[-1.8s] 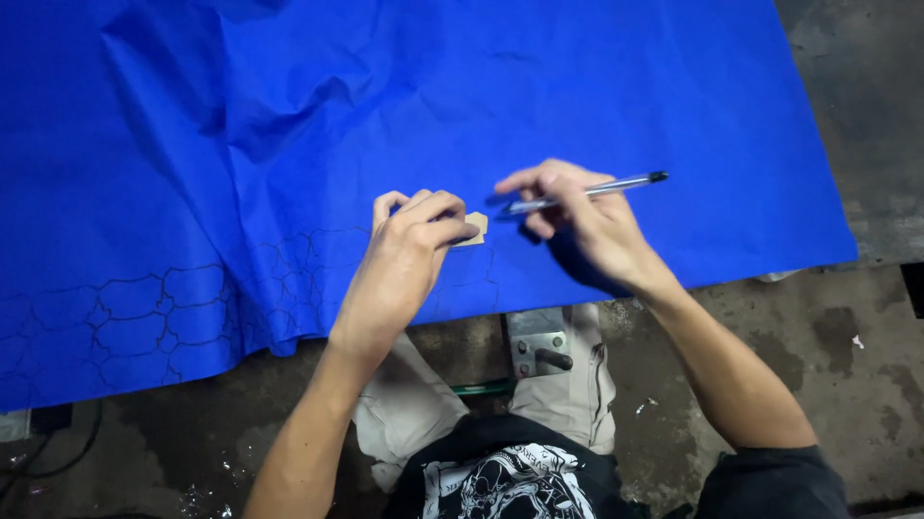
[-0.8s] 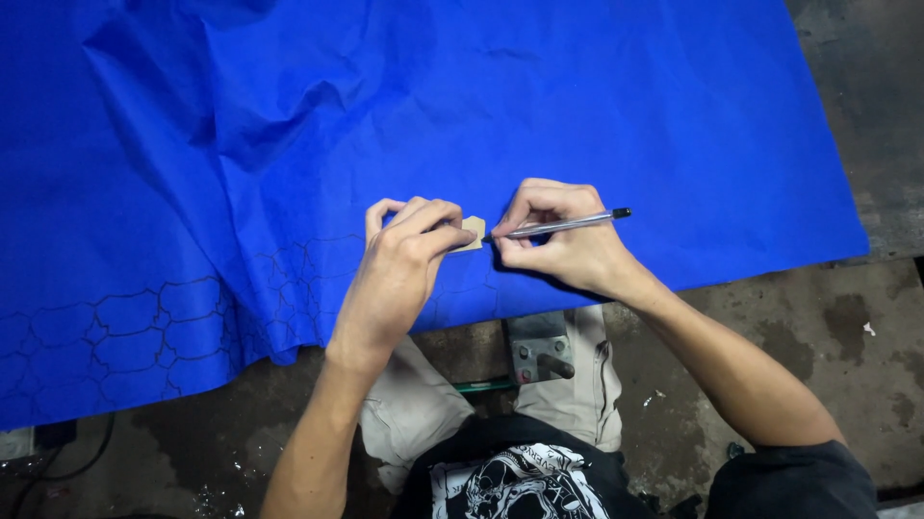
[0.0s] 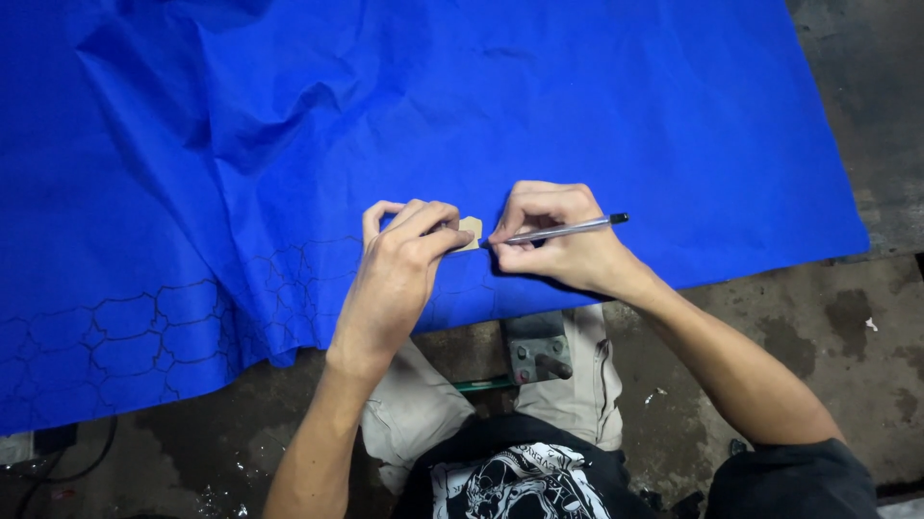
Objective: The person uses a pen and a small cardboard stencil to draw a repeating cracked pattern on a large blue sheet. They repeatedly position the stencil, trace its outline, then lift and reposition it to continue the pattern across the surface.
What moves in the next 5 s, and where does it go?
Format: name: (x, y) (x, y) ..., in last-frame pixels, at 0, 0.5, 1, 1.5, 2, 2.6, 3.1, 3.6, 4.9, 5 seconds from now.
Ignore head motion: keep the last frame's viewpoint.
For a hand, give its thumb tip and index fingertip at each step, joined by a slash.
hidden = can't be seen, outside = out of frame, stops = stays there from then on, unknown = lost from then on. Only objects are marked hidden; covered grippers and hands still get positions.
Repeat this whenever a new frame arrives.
clear ballpoint pen with black ends: (557, 231) (556, 226) (554, 229) (556, 231) (557, 227) (558, 214) stops
right hand: (488, 249)/(497, 244) (488, 243)/(497, 241) (487, 243)/(497, 241) (484, 241)/(499, 240) (485, 239)/(500, 236) (490, 232)/(501, 227) (489, 227)/(503, 223) (488, 218)/(505, 216) (488, 219)/(506, 219) (484, 228)/(504, 227)

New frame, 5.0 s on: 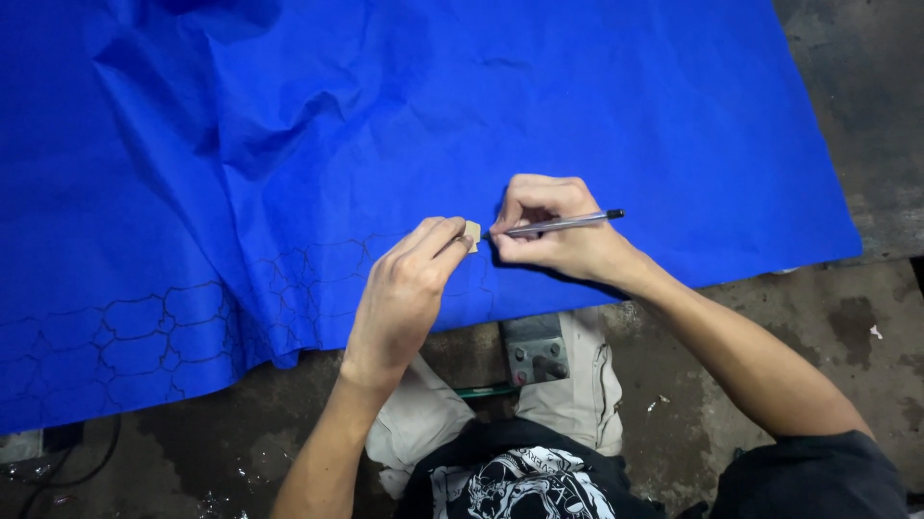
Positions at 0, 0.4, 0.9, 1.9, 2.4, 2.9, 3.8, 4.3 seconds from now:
clear ballpoint pen with black ends: (554, 225) (561, 196) (546, 194) (545, 200) (548, 202) (546, 203) (575, 193) (504, 243)
small cardboard stencil: (469, 235) (471, 237) (461, 234) (459, 235) (455, 236) (458, 239) (449, 252) (440, 252)
left hand: (458, 247)/(472, 244) (467, 249)/(478, 239) (450, 272)/(471, 238) (444, 268)/(468, 235) (443, 268)/(465, 236) (443, 269)/(468, 239) (464, 218)/(450, 251) (452, 248)/(450, 236)
right hand: (483, 237)/(502, 236) (500, 214)/(503, 207) (483, 219)/(487, 207) (472, 221)/(495, 219) (470, 224)/(494, 223) (472, 223)/(492, 224) (499, 209)/(507, 202) (434, 265)/(444, 258)

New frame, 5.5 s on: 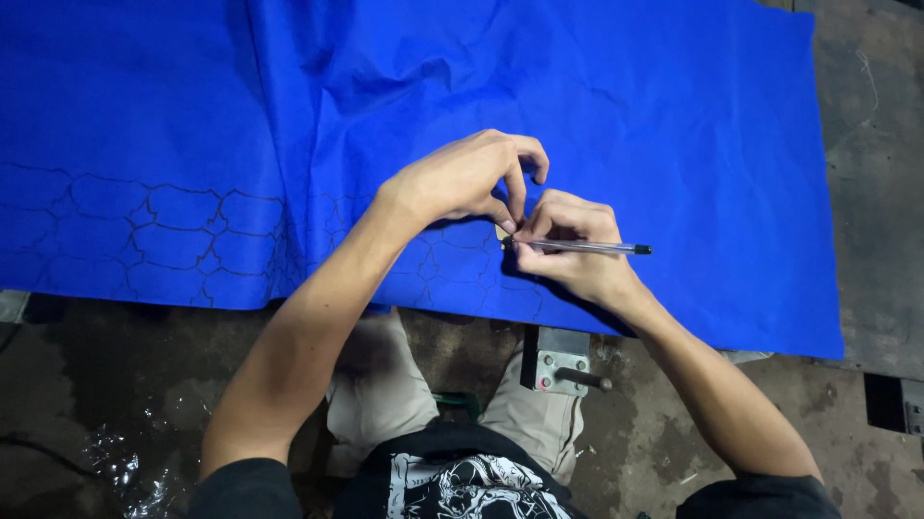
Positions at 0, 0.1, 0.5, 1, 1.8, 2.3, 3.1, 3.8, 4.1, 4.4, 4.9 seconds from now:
clear ballpoint pen with black ends: (580, 245) (580, 244) (576, 235) (590, 212) (558, 201) (560, 204) (561, 207) (603, 198) (663, 226) (612, 251) (605, 254)
small cardboard stencil: (504, 232) (504, 233) (500, 234) (517, 241) (512, 250) (512, 251) (512, 250) (523, 244) (527, 242) stops
left hand: (508, 230)/(510, 227) (506, 232)/(509, 231) (506, 228)/(507, 228) (507, 224)/(513, 224) (509, 228)/(517, 229) (507, 229)/(514, 231) (508, 229)/(518, 232) (512, 232)/(524, 229) (517, 235)/(533, 228) (517, 232)/(532, 228) (518, 230)/(505, 227)
right hand: (506, 241)/(530, 248) (503, 241)/(531, 248) (498, 243)/(520, 239) (527, 234)/(521, 213) (512, 234)/(506, 230) (514, 234)/(508, 231) (517, 233)/(511, 229) (543, 216)/(537, 215) (617, 187)/(607, 185) (558, 236)/(558, 223) (558, 241)/(556, 234)

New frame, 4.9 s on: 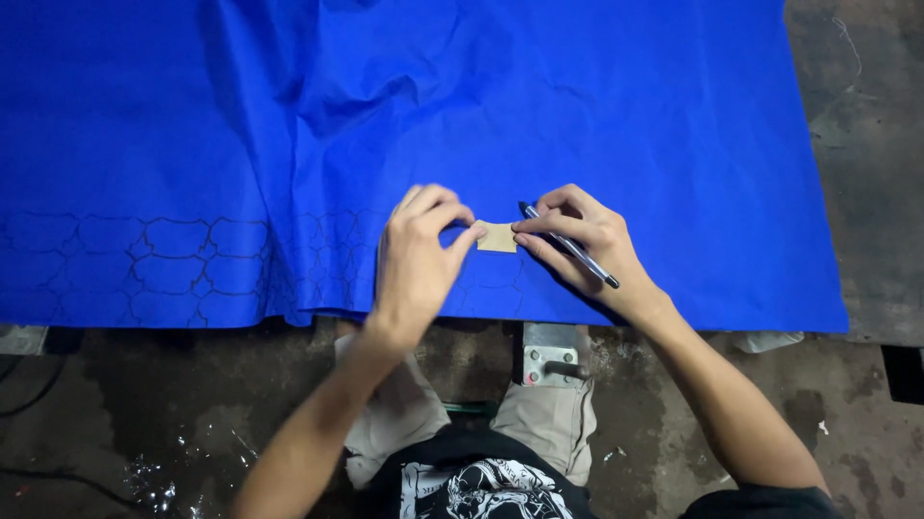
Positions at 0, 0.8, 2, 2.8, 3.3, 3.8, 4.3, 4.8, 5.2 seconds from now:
clear ballpoint pen with black ends: (569, 245) (567, 245) (516, 172) stops
left hand: (485, 230)/(471, 229) (488, 242)/(467, 231) (487, 241)/(476, 249) stops
right hand: (522, 237)/(519, 231) (516, 236)/(516, 229) (464, 189)/(482, 202) (464, 183)/(485, 203) (457, 191)/(482, 206) (456, 190)/(484, 207) (472, 189)/(493, 205) stops

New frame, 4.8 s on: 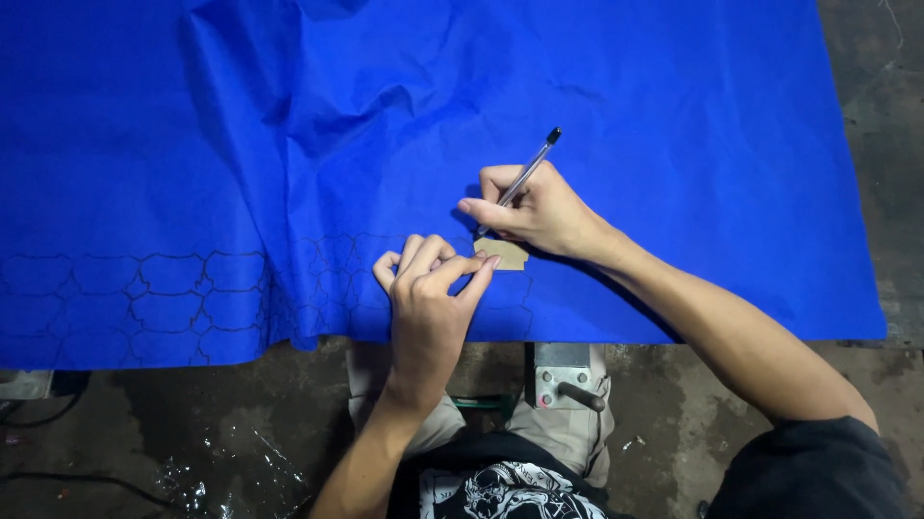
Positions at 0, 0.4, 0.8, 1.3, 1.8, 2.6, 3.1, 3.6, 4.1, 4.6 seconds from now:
clear ballpoint pen with black ends: (520, 180) (519, 179) (521, 175) (525, 176) (542, 194) stops
right hand: (463, 206)/(493, 222) (470, 202)/(496, 219) (473, 197)/(501, 213) (473, 194)/(505, 212) (483, 204)/(510, 226) (486, 206)/(516, 229) stops

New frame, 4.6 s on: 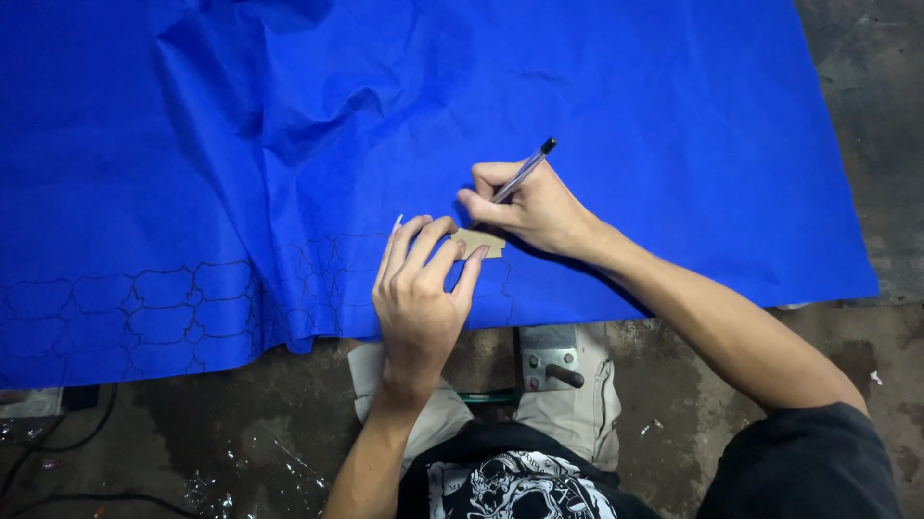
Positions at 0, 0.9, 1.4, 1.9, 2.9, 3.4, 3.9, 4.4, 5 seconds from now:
clear ballpoint pen with black ends: (513, 183) (514, 176) (528, 170) (532, 164) (583, 172) (579, 187) (554, 188) (525, 169) (523, 183)
small cardboard stencil: (479, 244) (480, 245) (480, 245) (480, 245) (479, 263) (414, 237) stops
left hand: (486, 248)/(463, 255) (485, 248)/(464, 257) (486, 249)/(464, 259) (484, 250)/(464, 259) (465, 270)/(465, 264) (409, 240)/(421, 214) stops
right hand: (462, 196)/(495, 213) (464, 199)/(500, 213) (480, 196)/(518, 209) (483, 193)/(520, 208) (515, 179)/(513, 170) (526, 216)/(523, 200) (504, 216)/(496, 203) (474, 206)/(479, 199) (472, 219)/(479, 210)

